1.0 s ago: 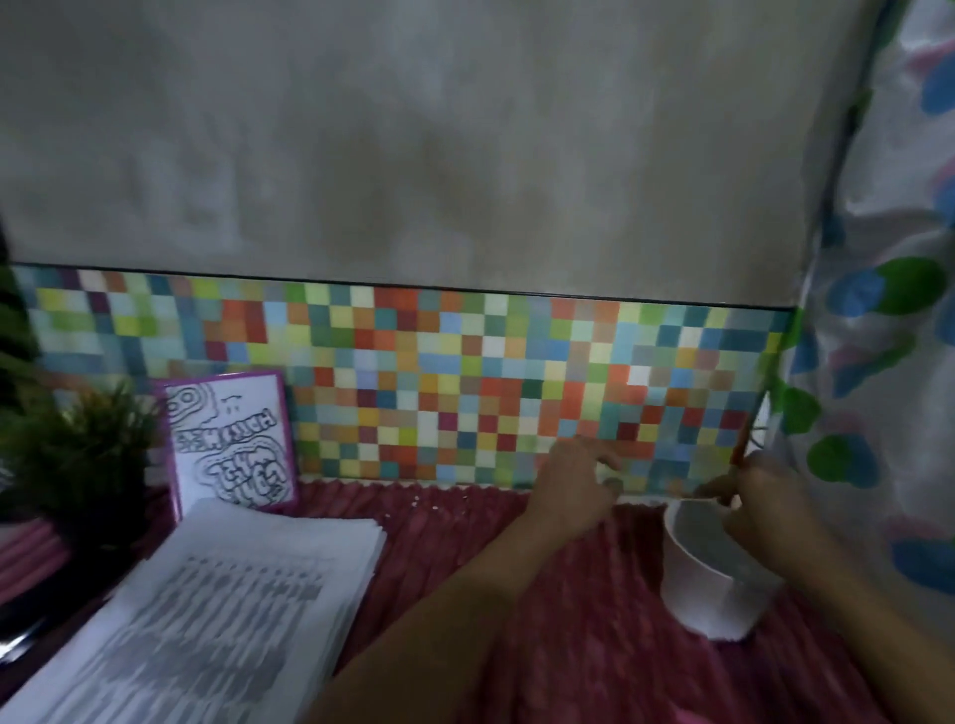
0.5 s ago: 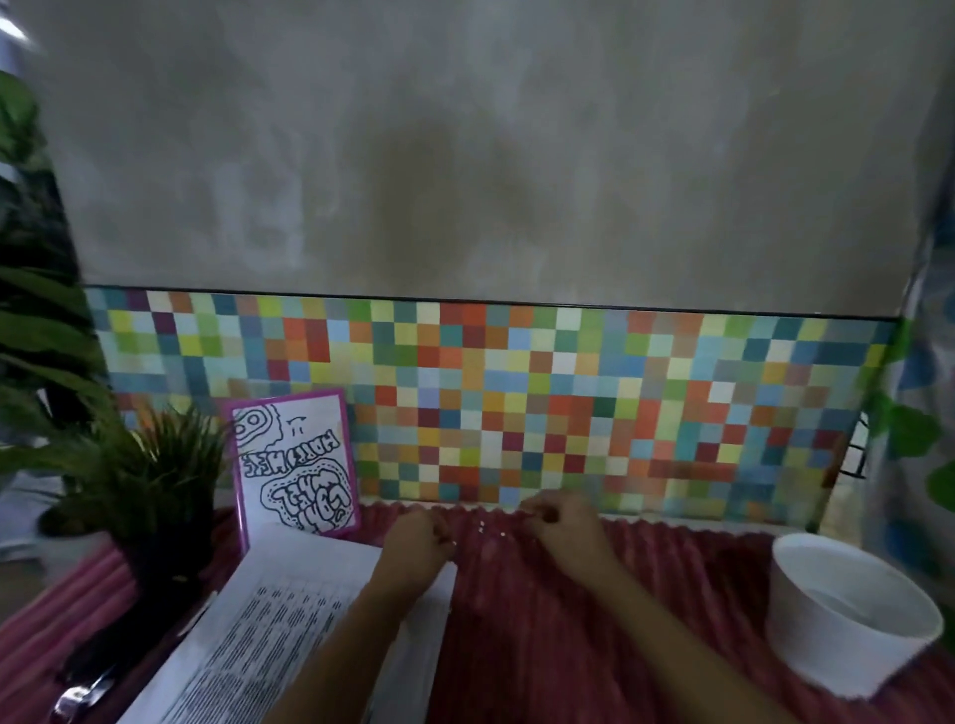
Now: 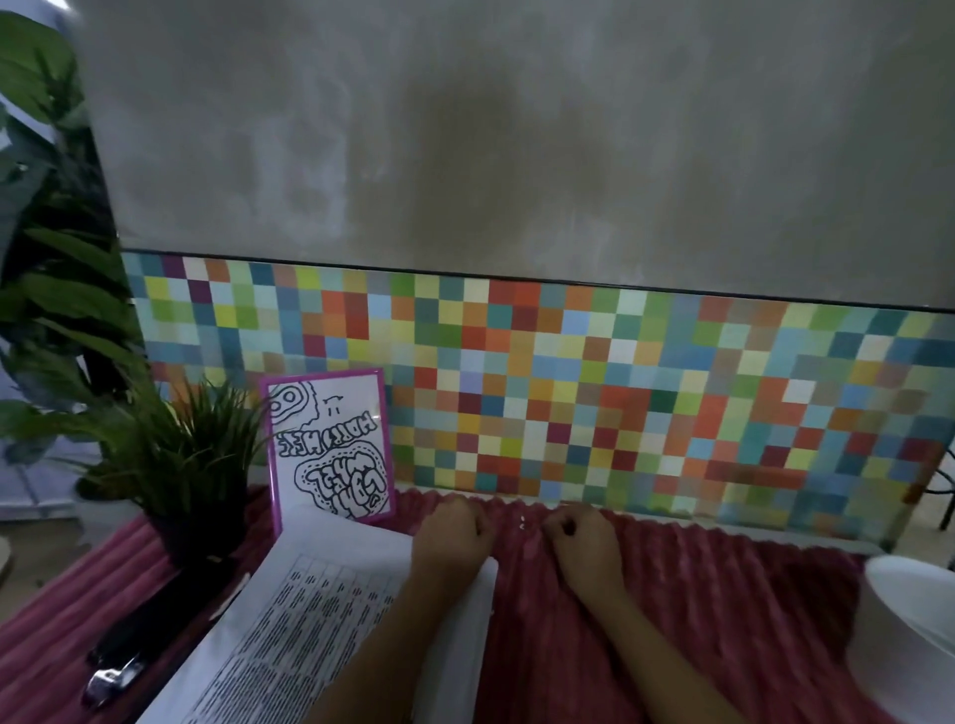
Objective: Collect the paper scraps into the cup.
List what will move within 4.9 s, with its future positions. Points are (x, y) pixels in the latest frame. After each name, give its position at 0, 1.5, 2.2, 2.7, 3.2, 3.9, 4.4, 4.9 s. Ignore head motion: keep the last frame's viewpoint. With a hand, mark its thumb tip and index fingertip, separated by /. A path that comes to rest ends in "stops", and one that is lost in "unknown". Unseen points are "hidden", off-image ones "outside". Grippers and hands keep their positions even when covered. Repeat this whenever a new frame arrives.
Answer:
bunch of tiny white paper scraps: (521, 521) hidden (920, 576) hidden hidden hidden hidden hidden
left hand: (484, 524)/(483, 544) (502, 499)/(493, 502) (900, 577)/(905, 589) (888, 577)/(897, 574) (513, 517)/(504, 522) (498, 502)/(490, 528) (519, 493)/(510, 511) (490, 490)/(495, 509)
right hand: (556, 528)/(550, 546) (614, 532)/(604, 540) outside outside/(946, 588) (567, 568)/(556, 571) (521, 609)/(505, 616) (526, 601)/(518, 609) (507, 600)/(500, 615)

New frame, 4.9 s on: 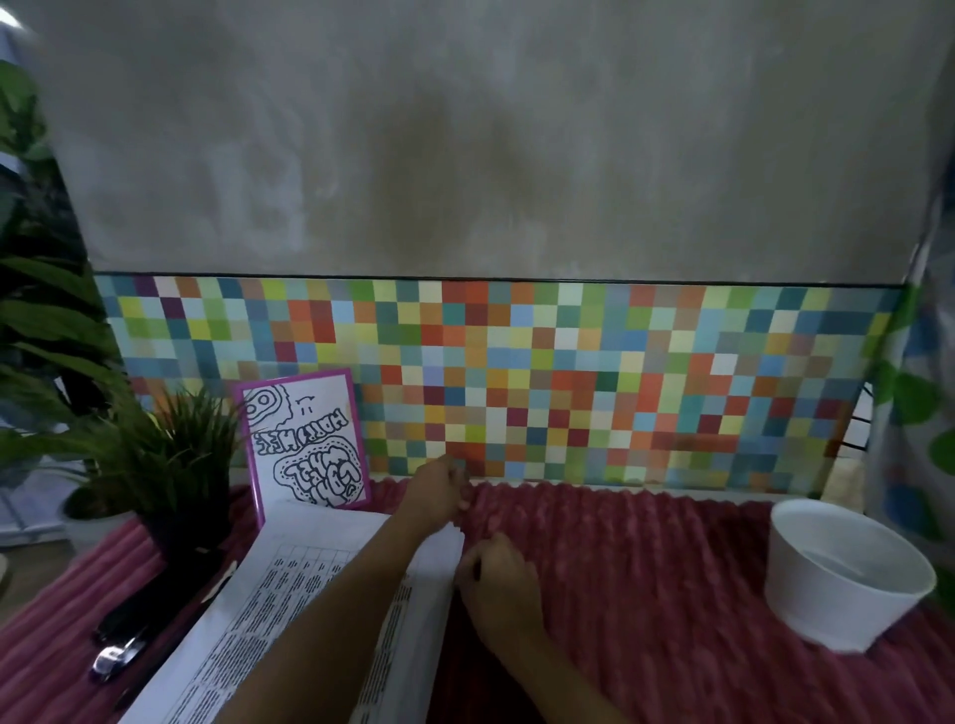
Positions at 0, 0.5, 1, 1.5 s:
left hand: (457, 473)/(461, 489) (721, 455)/(705, 472) (812, 516)/(818, 537) (859, 549)/(824, 536)
right hand: (473, 567)/(466, 579) (781, 443)/(780, 468) (865, 531)/(840, 530) (889, 541)/(867, 532)

